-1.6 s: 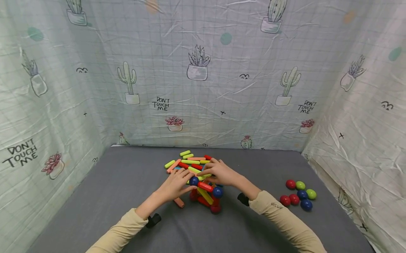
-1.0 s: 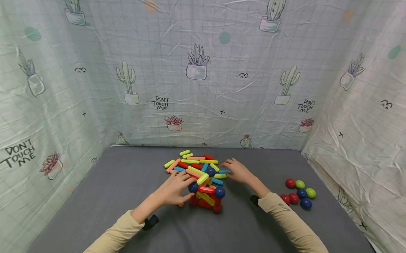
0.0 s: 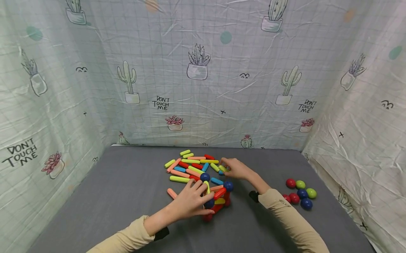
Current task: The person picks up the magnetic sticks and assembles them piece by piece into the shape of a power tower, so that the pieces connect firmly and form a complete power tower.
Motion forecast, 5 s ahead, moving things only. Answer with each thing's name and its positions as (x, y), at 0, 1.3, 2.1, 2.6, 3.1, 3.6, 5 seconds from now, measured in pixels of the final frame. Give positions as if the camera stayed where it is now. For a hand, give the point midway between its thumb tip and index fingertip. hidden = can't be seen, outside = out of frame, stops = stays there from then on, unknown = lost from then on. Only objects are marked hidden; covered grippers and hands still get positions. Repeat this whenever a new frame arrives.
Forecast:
short lime-green stick: (223, 169) (214, 180) (216, 182) (220, 183) stops
short red stick: (195, 178) (195, 178) (195, 178) (195, 178) (195, 178) (197, 181) (208, 167)
left hand: (212, 205) (215, 206) (189, 179) (174, 178) (180, 183) (193, 182) (208, 166)
right hand: (220, 171) (211, 182) (219, 188) (225, 190) stops

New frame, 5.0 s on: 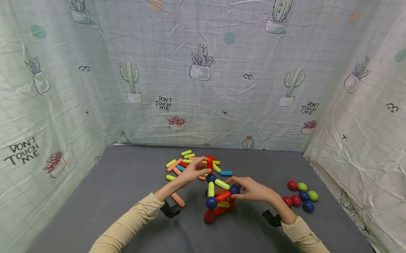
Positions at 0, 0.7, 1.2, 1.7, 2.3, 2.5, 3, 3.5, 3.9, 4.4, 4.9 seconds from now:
magnetic stick-and-ball tower: (219, 197) (212, 195) (205, 196) (210, 199) (211, 198) stops
short lime-green stick: (211, 189) (206, 189) (203, 193) (211, 197) (212, 196) (212, 196) (212, 196) (213, 194) (215, 191) stops
short lime-green stick: (222, 184) (212, 179) (203, 182) (206, 185) (207, 184) (207, 184) (207, 185) (205, 185) (203, 183) (204, 184) (205, 186)
short red stick: (210, 167) (199, 170) (190, 179) (195, 186) (196, 185) (196, 185) (196, 187) (198, 189) (203, 192) (206, 193) (208, 196)
short blue stick: (226, 174) (226, 174) (226, 174) (224, 174) (222, 164) (220, 163) (215, 168) (209, 166) (203, 167) stops
left hand: (210, 166) (202, 177) (193, 188) (199, 193) (197, 192) (197, 192) (198, 193) (198, 197) (199, 199) (202, 198) (203, 199)
right hand: (227, 192) (223, 182) (226, 172) (223, 175) (220, 165) (217, 163) (214, 169) (210, 170) (205, 171) (214, 166) (219, 171)

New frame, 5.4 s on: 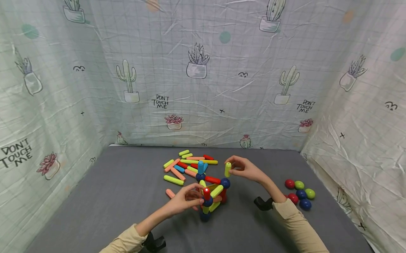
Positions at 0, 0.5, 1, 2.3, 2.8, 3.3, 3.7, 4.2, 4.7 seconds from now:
red magnetic ball: (284, 198) (284, 198) (284, 198) (261, 171) (215, 151) (204, 154) stops
left hand: (203, 196) (206, 196) (202, 189) (201, 165) stops
right hand: (225, 169) (225, 174) (253, 171) (256, 173) (212, 154) (207, 153) (248, 153) (287, 178) (286, 182)

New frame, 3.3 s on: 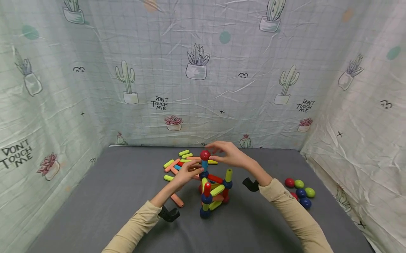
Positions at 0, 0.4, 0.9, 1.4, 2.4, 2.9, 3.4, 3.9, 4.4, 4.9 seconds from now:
red magnetic ball: (289, 183) (289, 183) (289, 183) (289, 183) (232, 169) (231, 167) (231, 167) (231, 167) (231, 167) hidden
red magnetic ball: (294, 195) (294, 195) (294, 195) (294, 195) (294, 195) (294, 195) (294, 199) (282, 183) (237, 172) (211, 183)
left hand: (202, 165) (203, 165) (202, 165) (202, 166) (197, 173) (206, 191) stops
right hand: (207, 154) (248, 154) (288, 179) (287, 183) (231, 171) (259, 170) (290, 197) (279, 185) (235, 174) (210, 185)

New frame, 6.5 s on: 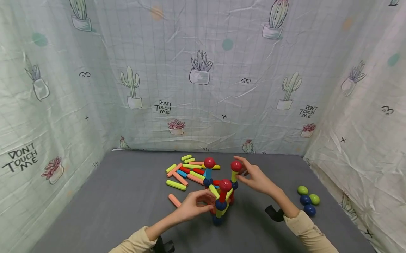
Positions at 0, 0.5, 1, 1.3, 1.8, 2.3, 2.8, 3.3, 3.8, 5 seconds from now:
magnetic stick-and-ball tower: (220, 195) (220, 195) (220, 195) (220, 195) (220, 195) (220, 195) (220, 195) (220, 195) (220, 194) (206, 188)
short lime-green stick: (229, 194) (228, 193) (228, 193) (228, 193) (228, 193) (228, 193) (228, 193) (228, 193) (227, 193) (204, 191)
short red stick: (223, 197) (223, 196) (223, 196) (223, 196) (223, 196) (223, 196) (223, 196) (223, 196) (220, 195) (193, 179)
short blue stick: (209, 174) (209, 173) (209, 173) (209, 173) (209, 173) (208, 173) (208, 173) (207, 174) (207, 173) (212, 166)
short lime-green stick: (234, 176) (234, 176) (234, 176) (234, 176) (234, 176) (234, 176) (234, 176) (235, 176) (235, 176) (218, 188)
red magnetic ball: (236, 166) (236, 165) (236, 165) (236, 165) (236, 165) (236, 165) (236, 165) (236, 165) (236, 166) (221, 176)
red magnetic ball: (225, 186) (225, 185) (225, 185) (225, 185) (225, 185) (225, 185) (225, 185) (225, 186) (223, 184) (192, 168)
long salmon-orange stick: (175, 201) (179, 204) (181, 202) (197, 192) (213, 190) (215, 184) (215, 184) (215, 183) (214, 180) (204, 169)
left hand: (213, 204) (182, 202) (178, 200) (191, 188) (208, 185) (213, 180) (211, 177) (211, 186) (216, 199) (176, 183)
right hand: (233, 169) (234, 169) (235, 169) (235, 169) (235, 169) (234, 169) (233, 170) (234, 181) (233, 185) (225, 181)

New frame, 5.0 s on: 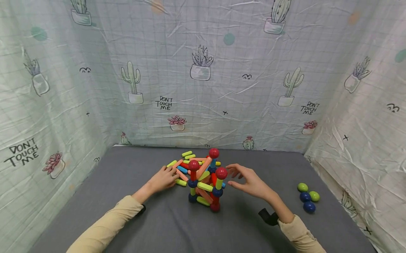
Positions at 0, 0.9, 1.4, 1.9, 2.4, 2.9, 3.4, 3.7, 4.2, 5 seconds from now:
magnetic stick-and-ball tower: (207, 184) (207, 184) (207, 184) (207, 184) (207, 184) (204, 184) (194, 183) (194, 182) (195, 186) (198, 189)
short blue stick: (213, 162) (213, 162) (213, 162) (213, 162) (213, 162) (213, 162) (208, 172) (208, 172) (210, 180) (213, 187)
short lime-green stick: (219, 184) (219, 184) (219, 184) (219, 184) (219, 184) (214, 185) (185, 186) (184, 184) (184, 189) (184, 190)
red magnetic ball: (214, 153) (214, 153) (214, 153) (214, 153) (214, 153) (214, 153) (209, 162) (209, 162) (211, 169) (214, 177)
red magnetic ball: (221, 173) (221, 173) (221, 173) (222, 173) (222, 173) (217, 174) (184, 175) (183, 174) (183, 179) (183, 180)
red magnetic ball: (193, 166) (193, 166) (193, 166) (193, 166) (192, 164) (191, 162) (185, 152) (187, 152) (190, 155) (197, 158)
long salmon-orange stick: (204, 167) (204, 167) (204, 167) (204, 167) (204, 167) (204, 164) (196, 166) (197, 166) (199, 171) (203, 176)
long lime-green stick: (180, 182) (190, 152) (206, 168) (207, 180) (206, 178) (202, 177) (185, 164) (186, 163) (189, 170) (192, 173)
left hand: (176, 179) (188, 154) (202, 170) (203, 179) (202, 171) (191, 178) (184, 166) (186, 165) (189, 171) (194, 173)
right hand: (225, 178) (220, 175) (220, 175) (221, 175) (220, 177) (215, 193) (195, 206) (207, 202) (220, 174) (209, 172)

